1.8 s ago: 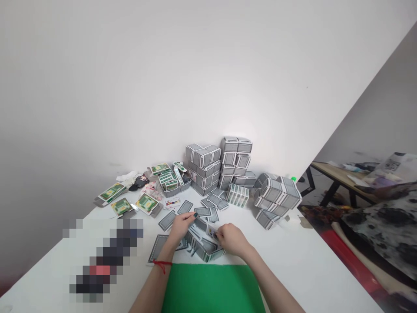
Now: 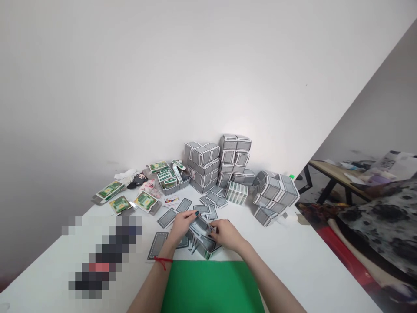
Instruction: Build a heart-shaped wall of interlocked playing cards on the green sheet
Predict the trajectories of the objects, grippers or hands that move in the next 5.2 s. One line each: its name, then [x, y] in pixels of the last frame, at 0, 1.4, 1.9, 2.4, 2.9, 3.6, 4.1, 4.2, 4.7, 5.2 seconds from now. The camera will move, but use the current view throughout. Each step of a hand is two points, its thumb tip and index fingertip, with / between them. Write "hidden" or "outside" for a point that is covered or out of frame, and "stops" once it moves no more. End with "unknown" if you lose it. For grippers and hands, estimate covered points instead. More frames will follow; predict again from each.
left hand: [197, 214]/[200, 215] [197, 214]/[199, 214] [197, 215]/[200, 213] [199, 216]/[202, 214] [198, 216]/[202, 214] [199, 215]/[202, 214] [197, 215]/[200, 216] [197, 216]/[199, 216] [191, 210]/[199, 218] [190, 209]/[200, 216]
right hand: [214, 235]/[210, 235] [213, 222]/[212, 223] [213, 222]/[212, 225] [213, 222]/[214, 225] [212, 222]/[214, 223] [214, 225]/[210, 226] [211, 226]/[208, 226] [216, 212]/[211, 211] [213, 206]/[215, 196] [218, 211]/[215, 196]

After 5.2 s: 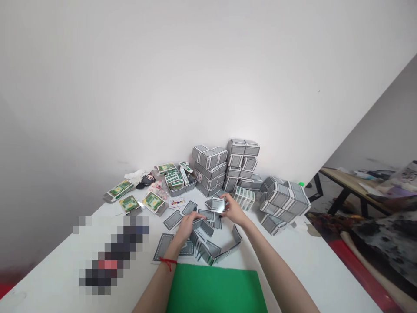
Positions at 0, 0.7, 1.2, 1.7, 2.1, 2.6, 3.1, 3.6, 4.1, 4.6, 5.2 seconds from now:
grey-backed playing card: [218, 205] [222, 219] [225, 222] [224, 224] [223, 224] [221, 225] [220, 228] [218, 229] [214, 230] [215, 229] hidden
left hand: [196, 212]/[205, 220] [215, 232]/[213, 226] [209, 225]/[210, 231] [207, 222]/[209, 227] [206, 221]/[209, 226] [206, 223]/[208, 228] [205, 223]/[208, 228] [209, 229]/[211, 231] [203, 227]/[208, 229] [209, 233]/[208, 233] [206, 232]/[205, 233]
right hand: [224, 215]/[221, 201] [224, 233]/[225, 215] [232, 235]/[228, 217] [231, 236]/[227, 219] [230, 233]/[226, 219] [229, 234]/[227, 222] [228, 237]/[227, 224] [224, 234]/[217, 222] [221, 232]/[217, 235] [225, 230]/[214, 229] [211, 221]/[210, 220]

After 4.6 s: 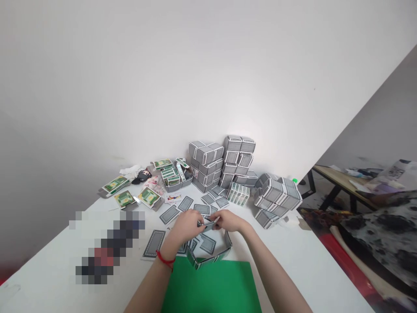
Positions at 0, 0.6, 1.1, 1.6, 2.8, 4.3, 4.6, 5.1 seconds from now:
playing card with red picture face: [202, 209] [202, 210] [223, 213] hidden [218, 224] [215, 222] [212, 223] [206, 224]
left hand: [204, 227]/[203, 228] [201, 226]/[200, 227] [202, 226]/[200, 227] [202, 225]/[203, 226] [196, 221]/[199, 222] stops
right hand: [220, 224]/[209, 223] [207, 216]/[206, 215] [228, 216]/[229, 218] unknown

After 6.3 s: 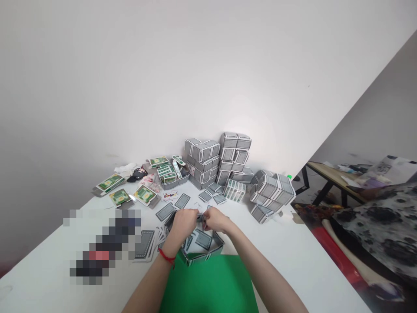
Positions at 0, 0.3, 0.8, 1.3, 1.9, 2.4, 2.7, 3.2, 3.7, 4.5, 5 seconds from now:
wall of interlocked playing cards: [197, 240] [197, 240] [196, 239] [195, 239] [190, 242] [190, 245] [190, 245] [193, 244] [205, 232] stops
left hand: [196, 216]/[195, 219] [196, 217]/[197, 220] [197, 217]/[197, 224] [197, 214]/[199, 220] [197, 219]/[202, 215] [200, 218]/[201, 217] [201, 219]/[204, 220] [203, 216]/[206, 215] [207, 213]/[210, 217] stops
right hand: [208, 225]/[203, 227] [210, 225]/[202, 225] [203, 223]/[205, 225] [202, 223]/[205, 225] [214, 235]/[210, 235] [213, 231]/[208, 230] [215, 238]/[211, 231] [219, 231]/[216, 219] [225, 229]/[226, 208] [227, 230]/[227, 210] [227, 231]/[226, 211]

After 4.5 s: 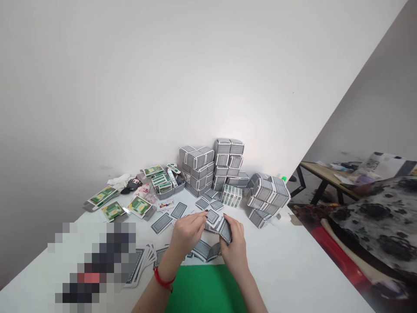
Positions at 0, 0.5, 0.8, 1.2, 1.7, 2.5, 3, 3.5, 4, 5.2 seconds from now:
wall of interlocked playing cards: [203, 242] [204, 242] [203, 242] [203, 242] [203, 241] [204, 242] [206, 248] [203, 251] [204, 255] [201, 256]
left hand: [203, 221]/[207, 226] [203, 222]/[208, 226] [203, 222]/[209, 226] [205, 222]/[209, 227] [208, 225]/[212, 230] [207, 229]/[218, 225] [199, 222]/[201, 210] [176, 219]/[189, 218] [191, 227]/[197, 232] [186, 236]/[192, 229]
right hand: [226, 238]/[224, 217] [226, 240]/[223, 218] [226, 241]/[222, 218] [226, 242]/[221, 219] [222, 239]/[220, 220] [224, 241]/[217, 221] [225, 229]/[221, 226] [226, 228]/[221, 226] [220, 231]/[219, 232] [212, 242]/[206, 239]

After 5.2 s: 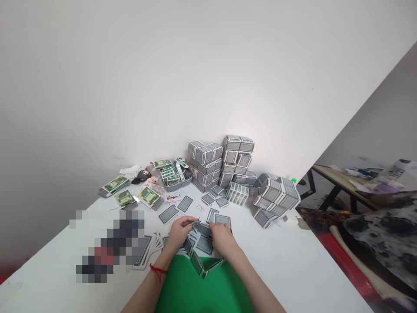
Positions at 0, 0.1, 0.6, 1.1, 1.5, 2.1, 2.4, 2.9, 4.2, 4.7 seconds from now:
wall of interlocked playing cards: [205, 248] [205, 247] [205, 247] [201, 252] [203, 254] [204, 260] [202, 259] [204, 262] [200, 256] [201, 257]
left hand: [192, 227]/[198, 222] [190, 226]/[197, 221] [190, 228]/[198, 222] [193, 228]/[201, 224] [199, 242]/[204, 226] [202, 243]/[205, 233] [200, 243]/[206, 231] [199, 245]/[204, 230] [197, 220]/[199, 220] [198, 221]/[200, 220]
right hand: [216, 236]/[210, 233] [217, 234]/[210, 231] [217, 238]/[211, 225] [216, 233]/[209, 230] [217, 231]/[210, 225] [215, 233]/[207, 228] [214, 236]/[207, 227] [209, 241]/[206, 237] [206, 238]/[209, 241] [204, 236]/[207, 239]

